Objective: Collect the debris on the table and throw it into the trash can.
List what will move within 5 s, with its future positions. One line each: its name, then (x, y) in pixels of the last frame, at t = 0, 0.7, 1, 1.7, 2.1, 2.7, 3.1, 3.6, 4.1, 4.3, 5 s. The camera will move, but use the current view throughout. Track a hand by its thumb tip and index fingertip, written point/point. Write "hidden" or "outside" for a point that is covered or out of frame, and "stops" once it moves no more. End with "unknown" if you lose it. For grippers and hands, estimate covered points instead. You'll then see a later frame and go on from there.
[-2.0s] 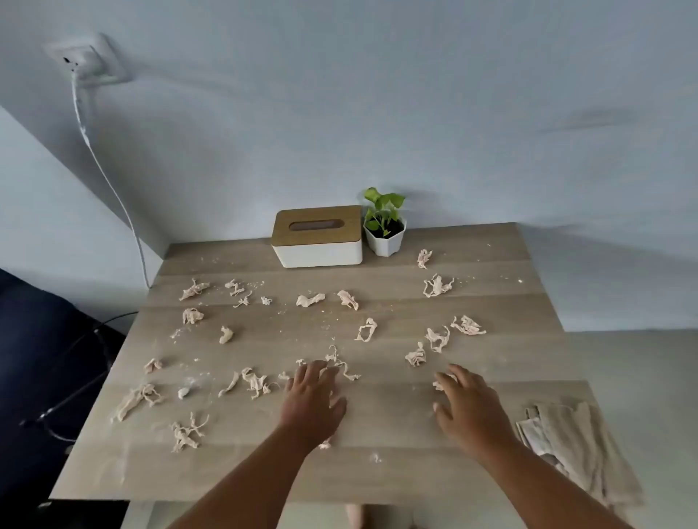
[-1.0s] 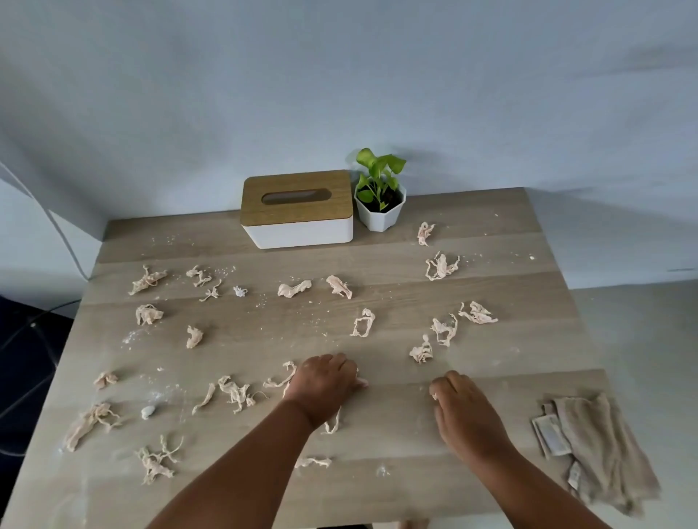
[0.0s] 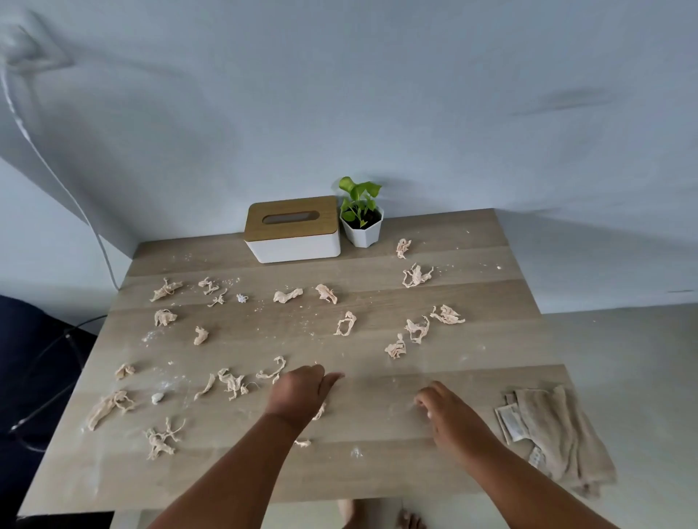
stringy beige scrap: hidden (316, 400) (316, 400) (323, 420) hidden hidden hidden hidden hidden hidden hidden
left hand: (337, 372)/(314, 386) (302, 393)/(301, 399) (308, 418)/(313, 400) (324, 417)/(313, 412) (329, 407)/(313, 407) (309, 381)/(315, 381) (317, 362)/(311, 354) (320, 360)/(307, 359) (341, 335)/(328, 341) (345, 329)/(333, 335) (359, 331)/(346, 318)
right hand: (439, 418)/(418, 405) (423, 416)/(400, 400) (396, 404)/(387, 398) (387, 385)/(395, 364) (389, 364)/(396, 359) (402, 406)/(390, 385) (434, 423)/(419, 398) (419, 376)/(423, 385) (441, 334)/(439, 341) (434, 329)/(437, 337) (411, 330)/(423, 314)

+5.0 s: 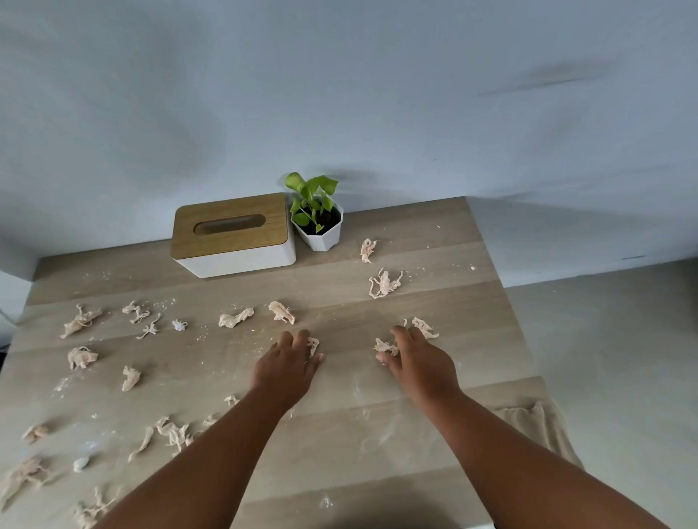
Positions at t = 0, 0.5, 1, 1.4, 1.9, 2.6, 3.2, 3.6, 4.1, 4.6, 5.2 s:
left hand: (321, 357)/(306, 340) (315, 357)/(307, 354) (309, 363)/(312, 359) (322, 350)/(313, 360) (340, 302)/(343, 303) (368, 261)/(360, 247) (361, 266)/(357, 264) (331, 299)/(325, 300) (304, 322)/(291, 335) (289, 313)/(271, 299) (279, 322)/(274, 326)
right hand: (379, 353)/(393, 331) (378, 354)/(387, 347) (402, 355)/(402, 346) (428, 315)/(442, 343) (443, 327)/(429, 314) (409, 316)/(426, 322) (406, 321)/(421, 326) (408, 308)/(409, 303) (386, 294)/(398, 294) (369, 298)/(390, 277) (391, 287)/(390, 282)

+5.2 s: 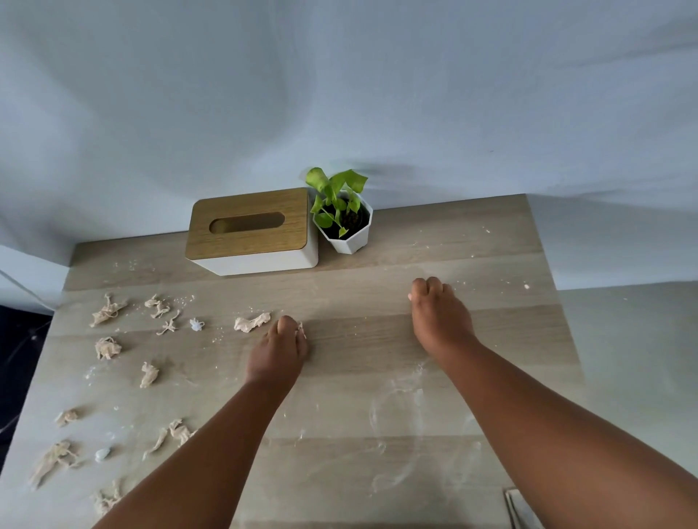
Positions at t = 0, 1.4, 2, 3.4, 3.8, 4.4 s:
left hand: (295, 333)/(290, 336) (294, 384)/(286, 394) (282, 431)/(284, 451) outside outside outside
right hand: (423, 303)/(423, 296) (410, 407)/(407, 404) (384, 514)/(368, 527) outside outside outside

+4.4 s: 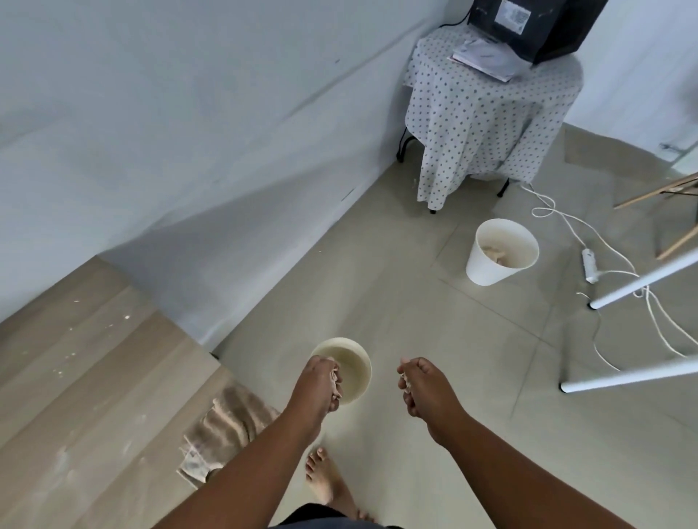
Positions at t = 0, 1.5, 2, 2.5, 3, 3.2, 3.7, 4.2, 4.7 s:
left hand: (332, 367)/(339, 372) (334, 368)/(336, 359) (334, 372)/(327, 370) (329, 376)/(320, 376) (331, 370)/(324, 366) (332, 366)/(327, 360) (248, 417)/(242, 409) outside outside
right hand: (403, 362)/(398, 376) (370, 351)/(364, 348) (357, 365)/(353, 356) (355, 362)/(355, 352) (366, 352)/(362, 343) (368, 350)/(361, 339) (292, 362)/(285, 359) outside outside

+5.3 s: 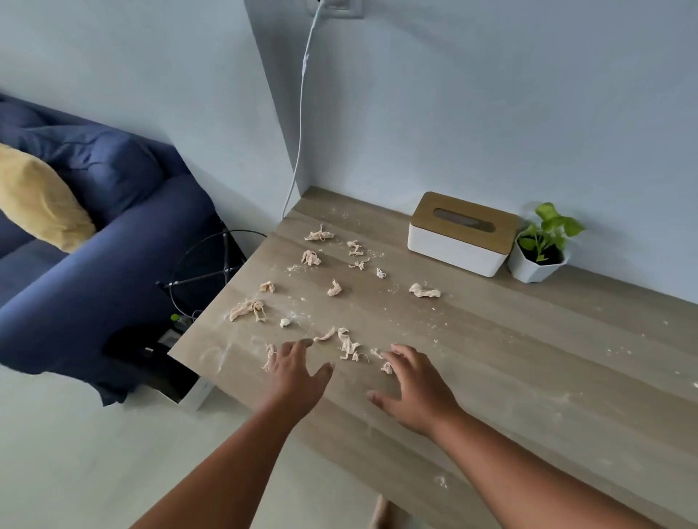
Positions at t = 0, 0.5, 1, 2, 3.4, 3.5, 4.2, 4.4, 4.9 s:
left hand: (330, 364)/(310, 344) (364, 357)/(332, 318) (344, 353)/(350, 343) (363, 304)/(350, 313) (362, 298)/(366, 299) (364, 296)/(370, 295) (381, 272)/(373, 273) (381, 273)/(376, 271) (362, 294)/(371, 287)
right hand: (369, 392)/(381, 350) (370, 384)/(375, 348) (381, 354)/(383, 350) (411, 322)/(423, 350) (423, 296)/(429, 309) (425, 292)/(428, 299) (416, 285)/(437, 287) (409, 291)/(431, 292) (437, 313)/(430, 304)

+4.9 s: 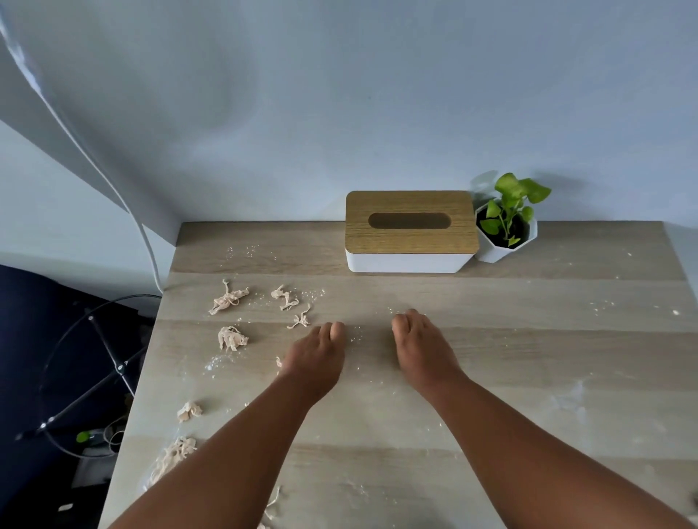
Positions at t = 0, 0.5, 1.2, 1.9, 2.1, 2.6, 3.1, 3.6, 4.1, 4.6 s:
left hand: (320, 361)/(327, 350) (290, 347)/(290, 349) (264, 339)/(269, 338) (292, 307)/(274, 291) (288, 299)/(279, 296) (264, 317)/(265, 318) (222, 398)/(226, 401) (244, 470)/(227, 459) (236, 475)/(229, 468) (217, 472)/(221, 463)
right hand: (418, 348)/(406, 340) (374, 342)/(385, 349) (353, 347)/(345, 345) (300, 333)/(304, 321) (308, 337)/(310, 333) (328, 344)/(323, 346) (308, 364)/(311, 362) (270, 379)/(289, 358) (293, 371)/(292, 367) (327, 342)/(335, 337)

